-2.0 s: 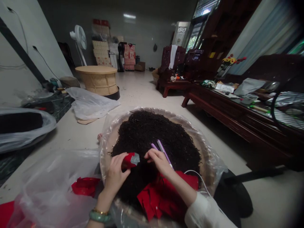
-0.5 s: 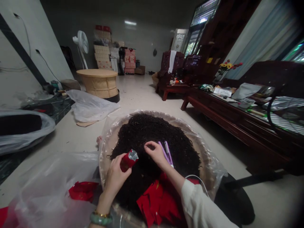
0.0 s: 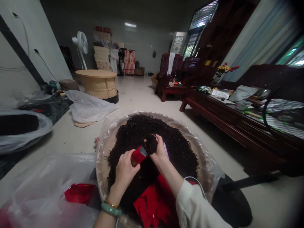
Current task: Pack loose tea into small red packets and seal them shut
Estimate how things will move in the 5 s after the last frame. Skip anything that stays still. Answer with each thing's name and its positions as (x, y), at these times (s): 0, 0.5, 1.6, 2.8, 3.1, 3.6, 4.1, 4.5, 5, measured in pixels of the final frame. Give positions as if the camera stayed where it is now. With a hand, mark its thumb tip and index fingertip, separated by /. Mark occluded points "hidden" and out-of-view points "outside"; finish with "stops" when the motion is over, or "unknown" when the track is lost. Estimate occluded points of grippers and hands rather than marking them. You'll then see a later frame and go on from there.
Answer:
red tea packet with gold label: (138, 155) (139, 154) (139, 156) (140, 159) (136, 160) (141, 162) (142, 167) (137, 158) (137, 168)
left hand: (134, 162)/(136, 151) (135, 161)/(136, 150) (141, 160)/(137, 151) (143, 163)/(139, 152) (140, 162)/(134, 151) (143, 166)/(141, 159) (144, 163)/(145, 161) (140, 160)/(140, 147) (134, 167)/(139, 165)
right hand: (155, 134)/(151, 136) (156, 134)/(146, 140) (141, 146)/(138, 139) (143, 157)/(143, 161) (147, 158)/(144, 157) (145, 159)/(148, 160) (144, 159)/(147, 162) (140, 158)/(142, 163) (144, 175)/(142, 168)

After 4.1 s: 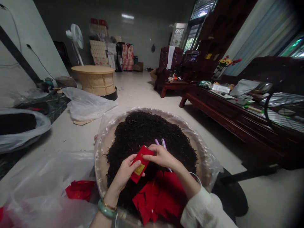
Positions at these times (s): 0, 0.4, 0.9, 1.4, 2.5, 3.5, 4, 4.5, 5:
red tea packet with gold label: (141, 164) (135, 155) (135, 165) (135, 166) (138, 165) (140, 164) (138, 164) (134, 160) (139, 172)
left hand: (142, 161)/(143, 158) (138, 157)/(138, 144) (132, 164)/(137, 163) (131, 164)/(134, 164) (132, 159)/(138, 160) (136, 159)/(137, 161) (136, 161)/(138, 162) (138, 162)/(137, 150) (142, 159)/(142, 161)
right hand: (143, 156)/(146, 159) (139, 156)/(140, 160) (142, 172)/(141, 165) (140, 173)/(142, 168) (148, 154)/(146, 151) (148, 146)/(145, 140) (140, 155)/(140, 158) (142, 163)/(140, 164) (141, 156)/(144, 160)

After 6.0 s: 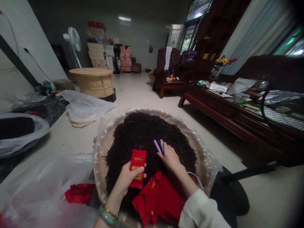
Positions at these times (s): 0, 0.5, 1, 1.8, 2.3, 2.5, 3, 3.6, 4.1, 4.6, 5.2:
red tea packet with gold label: (138, 169) (139, 170) (140, 174) (138, 178) (138, 177) (139, 175) (139, 177) (139, 178) (139, 156) (74, 177) (74, 177)
purple heat sealer: (160, 149) (151, 156) (146, 157) (145, 159) (146, 158) (150, 153) (147, 158) (155, 157) stops
left hand: (146, 167)/(142, 162) (147, 168)/(143, 165) (147, 170)/(144, 165) (140, 157)/(140, 155) (146, 165)/(143, 159) (146, 166)/(144, 161) (147, 164)/(144, 160) (144, 160)/(142, 162) (122, 152)/(131, 151) (124, 157)/(127, 154) (144, 166)/(144, 159)
right hand: (159, 152)/(163, 143) (151, 160)/(148, 153) (147, 159)/(144, 156) (144, 162)/(142, 159) (145, 160)/(143, 157) (148, 158)/(146, 152) (146, 161)/(144, 157) (142, 159)/(144, 162) (146, 147)/(147, 153) (146, 190)/(148, 193) (140, 160)/(137, 151)

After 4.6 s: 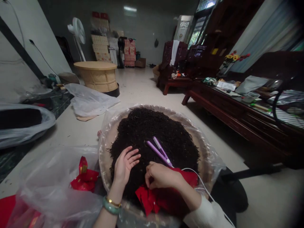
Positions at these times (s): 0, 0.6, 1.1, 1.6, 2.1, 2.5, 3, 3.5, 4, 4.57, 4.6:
red tea packet with gold label: hidden (145, 156) (143, 169) (140, 176) (138, 179) (139, 181) (138, 178) (140, 173) (146, 158) (141, 162) (141, 162)
left hand: (129, 151)/(132, 147) (148, 160)/(148, 153) (145, 161)/(145, 155) (136, 158)/(146, 164) (137, 160)/(143, 161) (139, 161)/(140, 166) (136, 158)/(139, 164) (139, 158)/(143, 159) (142, 159)/(146, 150) (135, 166)/(142, 151) (134, 167)/(141, 151)
right hand: (150, 183)/(151, 185) (145, 153)/(143, 145) (144, 155)/(141, 148) (145, 158)/(140, 154) (143, 161)/(140, 158) (143, 164)/(139, 163) (143, 168)/(139, 168) (143, 172)/(137, 170) (142, 158)/(140, 166) (143, 153)/(133, 165) (142, 152)/(132, 165)

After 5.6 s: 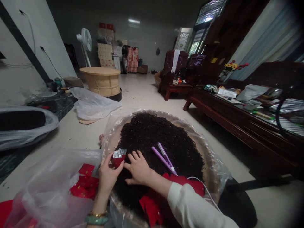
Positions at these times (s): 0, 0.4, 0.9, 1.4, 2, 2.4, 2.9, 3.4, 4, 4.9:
red tea packet with gold label: (118, 159) (124, 161) (128, 161) (138, 160) (140, 162) (139, 162) (140, 161) (134, 160) (132, 161) (137, 160)
left hand: (122, 160)/(115, 152) (127, 163)/(121, 153) (130, 164)/(125, 154) (136, 165)/(137, 151) (137, 167)/(139, 153) (138, 168)/(138, 153) (138, 165)/(138, 152) (136, 161)/(134, 151) (134, 163)/(132, 151) (139, 162)/(135, 149)
right hand: (124, 183)/(125, 165) (137, 170)/(135, 160) (146, 161)/(142, 154) (150, 159)/(142, 154) (152, 160)/(143, 157) (147, 161)/(140, 157) (142, 166)/(142, 165) (150, 154)/(143, 150) (149, 159)/(145, 155) (150, 150)/(147, 153)

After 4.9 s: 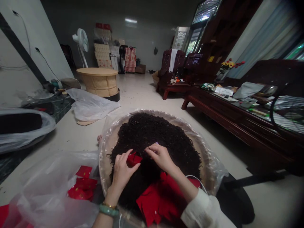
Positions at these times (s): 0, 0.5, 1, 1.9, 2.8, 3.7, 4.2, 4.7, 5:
red tea packet with gold label: (134, 160) (135, 159) (139, 161) (139, 168) (139, 166) (141, 171) (141, 175) stops
left hand: (136, 162)/(132, 149) (137, 165)/(134, 154) (144, 171)/(142, 160) (141, 173)/(143, 162) (142, 173)/(141, 163) (148, 176)/(146, 165) (149, 175)/(145, 167) (150, 177)/(146, 167) (149, 177)/(147, 165)
right hand: (146, 150)/(144, 153) (142, 157)/(142, 160) (140, 158)/(145, 161) (149, 165)/(144, 163) (144, 157)/(144, 157) (142, 161)/(143, 167) (144, 162)/(143, 165) (141, 168)/(143, 171) (141, 164)/(146, 170)

